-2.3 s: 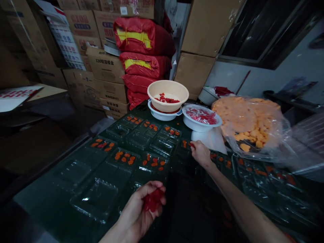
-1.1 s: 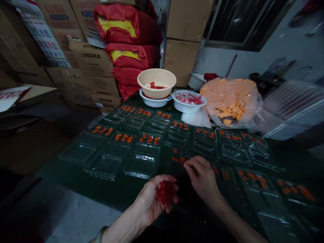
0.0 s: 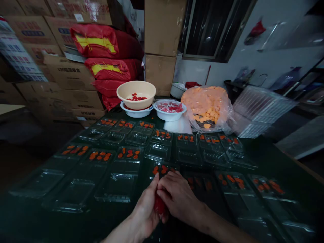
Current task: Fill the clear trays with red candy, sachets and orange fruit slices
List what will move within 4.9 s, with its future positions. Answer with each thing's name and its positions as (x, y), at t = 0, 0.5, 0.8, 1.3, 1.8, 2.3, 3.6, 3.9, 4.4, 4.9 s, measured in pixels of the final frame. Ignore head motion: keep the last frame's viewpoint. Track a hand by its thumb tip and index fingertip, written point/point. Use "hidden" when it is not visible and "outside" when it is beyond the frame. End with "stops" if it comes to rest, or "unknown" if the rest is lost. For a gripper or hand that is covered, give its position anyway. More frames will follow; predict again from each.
handful of red candy: (160, 205) (162, 179) (161, 179) (184, 204) (175, 199) (188, 200) (225, 199) (216, 178) (199, 166) (207, 166)
left hand: (159, 176)/(168, 189) (166, 167)/(165, 167) (162, 170)/(168, 168) (188, 181)/(195, 195) (180, 179)/(182, 189) (192, 187)/(193, 188) (227, 192)/(226, 190) (215, 173)/(214, 173) (201, 163)/(204, 160) (211, 163)/(217, 163)
right hand: (161, 190)/(161, 195) (187, 138)/(187, 139) (187, 138)/(186, 139) (186, 191)/(188, 196) (205, 184)/(204, 189) (204, 186)/(199, 188) (221, 201)/(225, 204) (218, 169)/(220, 174) (213, 137)/(209, 136) (207, 169)/(211, 170)

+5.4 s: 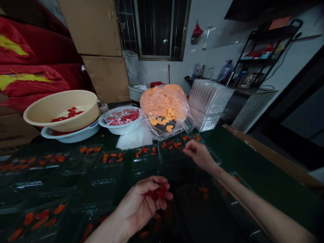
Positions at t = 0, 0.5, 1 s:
handful of red candy: (158, 193) (157, 207) (176, 236)
left hand: (160, 187)/(165, 181) (161, 203)/(163, 193) (176, 233)/(180, 219)
right hand: (185, 150)/(187, 151) (192, 137)/(190, 137) outside/(170, 225)

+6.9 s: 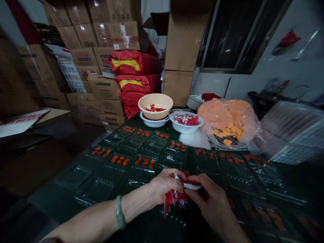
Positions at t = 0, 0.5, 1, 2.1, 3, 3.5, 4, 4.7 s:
bunch of red sachets: (175, 194) (134, 183) (120, 173) (115, 176) (111, 176) (107, 172) (110, 179) (95, 178)
white-backed sachet: (192, 186) (150, 172) (153, 139) hidden (154, 140) stops
red sachet: hidden hidden hidden hidden (134, 155) (134, 136) stops
red sachet: hidden hidden hidden hidden hidden hidden (129, 172) (125, 136)
left hand: (183, 192)/(185, 181) (139, 177)/(139, 169) (124, 167)/(123, 163) (119, 169)/(122, 162) (114, 167)/(119, 157) (108, 163)/(110, 158) (113, 168)/(117, 164) (101, 170)/(104, 164)
right hand: (186, 187)/(185, 183) (153, 167)/(155, 173) (156, 137)/(156, 138) (147, 136)/(146, 139) (126, 146)/(128, 149) (132, 135)/(133, 135) (117, 162)/(119, 169) (118, 137)/(117, 137)

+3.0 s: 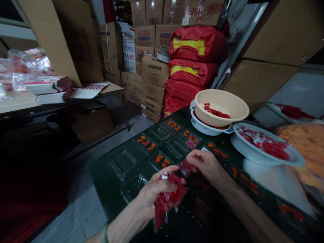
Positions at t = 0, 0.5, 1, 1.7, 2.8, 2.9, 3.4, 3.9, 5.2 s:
bunch of red sachets: (170, 196) (162, 185) (165, 197) (150, 187) (152, 180) (150, 181) (146, 201) (166, 231) outside
red sachet: (187, 167) (182, 137) stops
red sachet: hidden hidden (178, 187) (171, 132) stops
left hand: (177, 188)/(177, 168) (167, 174)/(165, 163) (171, 183)/(174, 177) (159, 180)/(160, 171) (162, 190)/(162, 182) (161, 189)/(161, 183) (157, 195)/(157, 183) (180, 222)/(178, 202) (168, 237)/(169, 211)
right hand: (187, 156)/(187, 161) (185, 137)/(184, 137) (184, 184)/(183, 195) (168, 133)/(166, 132) unknown

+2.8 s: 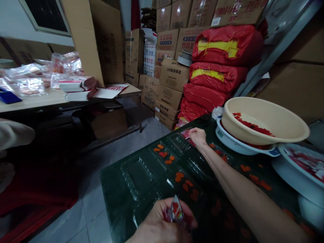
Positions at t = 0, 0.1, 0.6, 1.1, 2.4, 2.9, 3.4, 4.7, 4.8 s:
bunch of red sachets: (175, 213) (174, 215) outside outside outside outside (162, 232) outside outside
white-backed sachet: hidden hidden hidden hidden outside (182, 217) stops
left hand: (193, 238)/(190, 220) (192, 236)/(189, 221) outside/(185, 222) outside outside outside/(156, 217) (165, 217)/(160, 200) (155, 239)/(151, 214) (163, 241)/(159, 217)

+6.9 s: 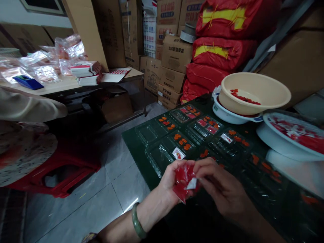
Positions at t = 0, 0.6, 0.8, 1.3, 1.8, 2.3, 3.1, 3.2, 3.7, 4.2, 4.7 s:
bunch of red sachets: (184, 181) (162, 183) (159, 181) (155, 177) (155, 175) (165, 173) (153, 171) (150, 169) (144, 160) (158, 164) (145, 164)
white-backed sachet: (192, 184) (173, 137) (169, 145) stops
red sachet: hidden hidden hidden hidden hidden hidden (162, 119) (159, 120) (151, 123) stops
red sachet: hidden hidden hidden hidden hidden hidden hidden hidden hidden (160, 151) (159, 129)
left hand: (186, 162)/(194, 164) (163, 164)/(169, 164) (159, 162)/(164, 161) (155, 159)/(161, 158) (156, 158)/(161, 157) (164, 156)/(171, 154) (153, 153)/(158, 151) (149, 152)/(155, 150) (142, 145)/(146, 141) (163, 152)/(165, 144) (145, 147)/(147, 144)
right hand: (204, 177)/(197, 179) (179, 136)/(175, 137) (172, 143)/(170, 146) (168, 154)/(165, 145) (179, 161)/(174, 153) (185, 160)/(179, 154) (165, 120)/(165, 122) (161, 121)/(160, 121) (151, 128)/(156, 135) (161, 145)/(168, 152) (163, 127)/(164, 131)

